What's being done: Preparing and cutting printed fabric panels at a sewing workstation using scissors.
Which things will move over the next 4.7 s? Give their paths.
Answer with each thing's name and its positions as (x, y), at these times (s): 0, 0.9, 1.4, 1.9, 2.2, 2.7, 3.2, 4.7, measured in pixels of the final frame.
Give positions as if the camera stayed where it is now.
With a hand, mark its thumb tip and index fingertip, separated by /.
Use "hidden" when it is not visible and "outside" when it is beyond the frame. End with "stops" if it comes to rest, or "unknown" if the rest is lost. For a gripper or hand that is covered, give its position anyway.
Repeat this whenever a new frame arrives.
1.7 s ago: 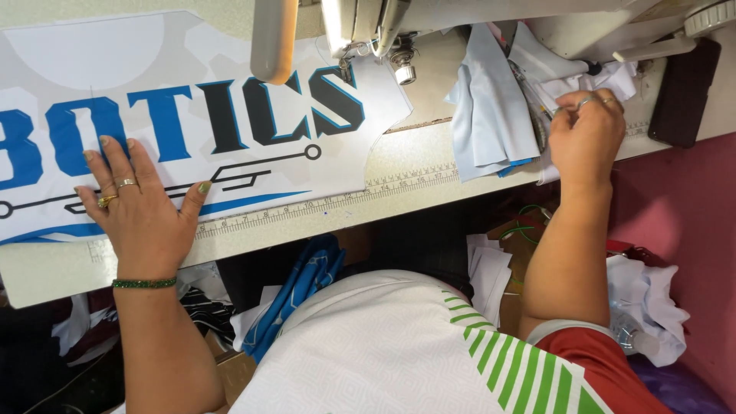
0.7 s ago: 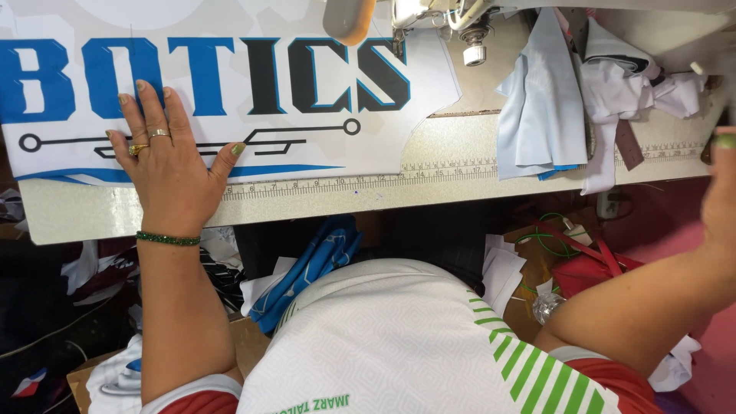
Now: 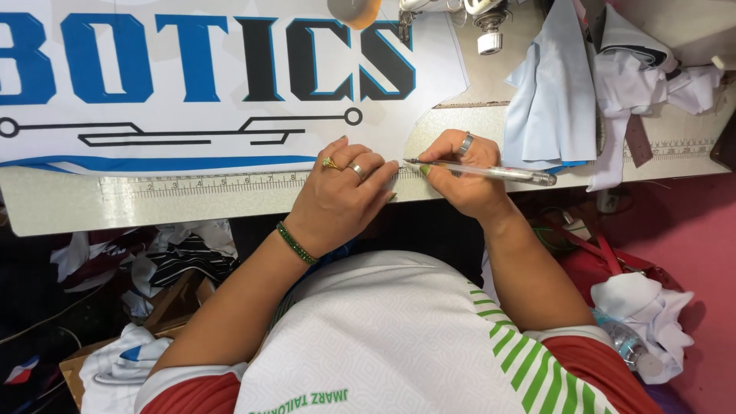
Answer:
blue and white printed jersey panel: (219, 78) (219, 78) (219, 78) (219, 78) (219, 78) (219, 78) (219, 78) (194, 130)
clear ballpoint pen: (483, 171) (476, 169) (509, 139) (358, 156) (357, 157) (356, 163) (651, 153) (615, 113)
left hand: (390, 191)/(394, 166) (391, 188)/(393, 163) (240, 161)/(246, 131) (257, 180)/(274, 161) (267, 181)/(282, 169) (267, 181)/(282, 169) (288, 160)/(291, 130) (396, 104)/(397, 99)
right hand: (426, 162)/(426, 156) (425, 161)/(421, 160) (450, 135)/(455, 126) (312, 163)/(301, 160) (312, 161)/(302, 161) (310, 162)/(299, 162) (577, 126)/(571, 106) (504, 97)/(503, 85)

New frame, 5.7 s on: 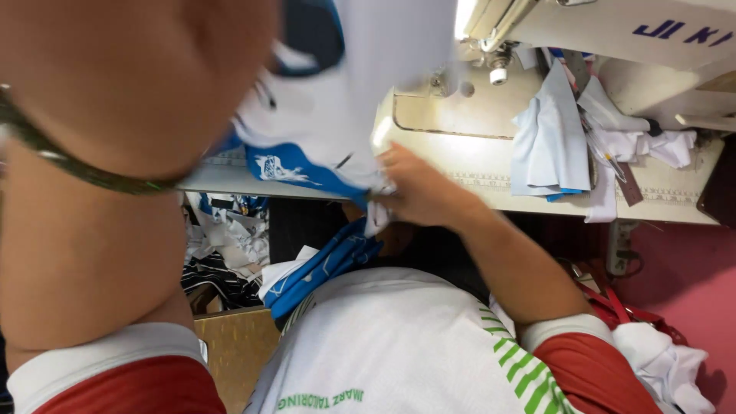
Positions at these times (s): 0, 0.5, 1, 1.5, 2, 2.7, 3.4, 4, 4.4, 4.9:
blue and white printed jersey panel: (328, 109) (370, 167) (416, 231) (410, 181) (411, 182) (410, 184) (414, 190) stops
pale blue fabric pieces: (550, 138) (550, 138) (550, 138) (550, 138) (550, 138) (550, 138) (598, 130) (676, 151) (619, 143) outside

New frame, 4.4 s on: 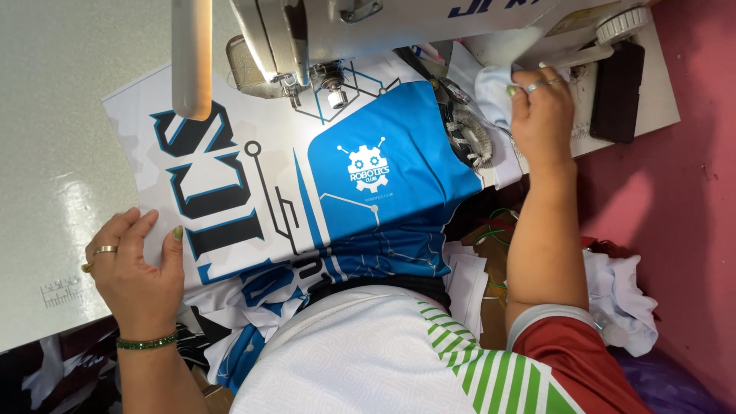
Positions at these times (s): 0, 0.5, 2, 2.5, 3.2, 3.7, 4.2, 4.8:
pale blue fabric pieces: (497, 94) (602, 71) (465, 100) (472, 98) (481, 95) stops
white rectangular fabric strip: hidden hidden hidden (471, 297) (489, 299) (307, 241) (296, 194) (319, 193)
left hand: (172, 228)/(154, 216) (177, 228)/(160, 215) (189, 225)/(164, 211) (150, 224)/(132, 285) (173, 228)/(155, 214) (292, 209)/(293, 177) (285, 141)/(277, 126) (285, 144)/(283, 124)
right hand: (519, 90)/(515, 80) (678, 51)/(670, 45) (483, 112)/(479, 89) (496, 291)/(499, 283) (507, 280)/(512, 284) (332, 210)/(327, 201) (325, 118)/(322, 106) (329, 131)/(327, 126)

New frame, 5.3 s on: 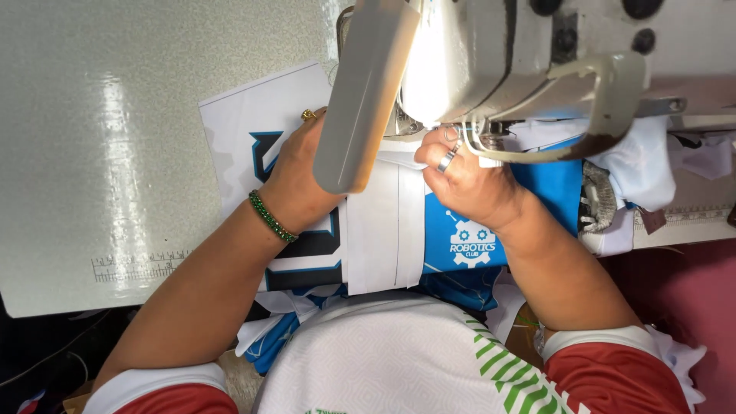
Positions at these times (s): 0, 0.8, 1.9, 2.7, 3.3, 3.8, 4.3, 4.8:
blue and white printed jersey panel: (339, 259) (339, 259) (339, 259) (381, 271) (380, 266) (386, 271) stops
white rectangular fabric strip: (385, 216) (387, 217) (389, 212) (396, 201) (399, 190) (394, 183) stops
left hand: (356, 152)/(351, 134) (361, 151)/(354, 145) (376, 159)/(384, 143) (392, 182)/(392, 124) (392, 164)/(374, 126) (377, 244)/(370, 246) (395, 241)/(386, 219) (373, 224)/(391, 219)
right hand: (433, 157)/(422, 159) (441, 149)/(428, 153) (407, 167)/(406, 147) (413, 161)/(417, 119) (419, 158)/(427, 118) (437, 212)/(424, 196) (431, 224)/(417, 222) (431, 230)/(417, 225)

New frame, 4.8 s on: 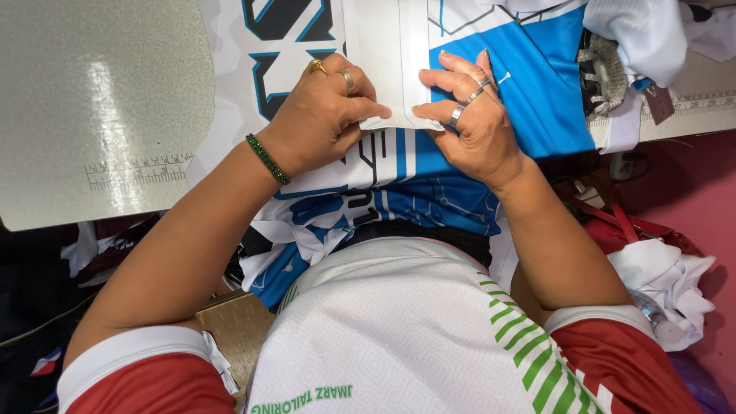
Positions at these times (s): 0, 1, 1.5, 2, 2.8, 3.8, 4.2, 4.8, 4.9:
blue and white printed jersey panel: (385, 161) (385, 155) (386, 133) (381, 116) (389, 109) (381, 84) (381, 84) (384, 81) (384, 77)
white rectangular fabric strip: (389, 63) (396, 55) (404, 43) (399, 19) (404, 25) outside (401, 14) (404, 4) outside
left hand: (370, 120)/(389, 110) (363, 120)/(383, 116) (364, 81)/(387, 69) unknown
right hand: (432, 124)/(417, 115) (441, 123)/(419, 114) (428, 71)/(421, 68) (426, 30)/(413, 20) (435, 30)/(412, 24) (435, 3)/outside (435, 14)/outside (429, 14)/outside (426, 9)/outside

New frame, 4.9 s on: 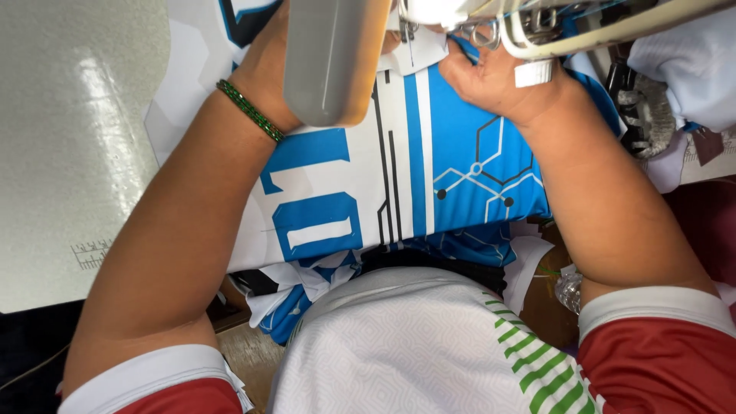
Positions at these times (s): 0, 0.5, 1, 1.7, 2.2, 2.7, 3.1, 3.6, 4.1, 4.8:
blue and white printed jersey panel: (397, 144) (396, 156) (370, 169) (322, 176) (325, 172) (324, 169) (327, 165) (309, 137) (158, 32) (207, 50)
white rectangular fabric strip: (416, 48) (411, 53) (400, 57) (411, 63) (412, 61) (413, 59) (425, 32) (408, 46) (434, 63) (456, 129)
left hand: (383, 36)/(375, 40) (384, 61)/(388, 23) (251, 176)/(193, 101) (393, 119)/(403, 59) (397, 115)/(410, 50) (395, 115)/(407, 54) (395, 118)/(408, 54) (320, 235)/(245, 165) outside (395, 109)/(404, 53)
right hand: (442, 50)/(441, 3) (448, 45)/(427, 19) (429, 82)/(431, 12) (436, 74)/(423, 39) (438, 70)/(423, 35) (442, 68)/(430, 28) outside/(562, 6) (446, 23)/(461, 18) (400, 116)/(430, 92) (441, 81)/(430, 46)

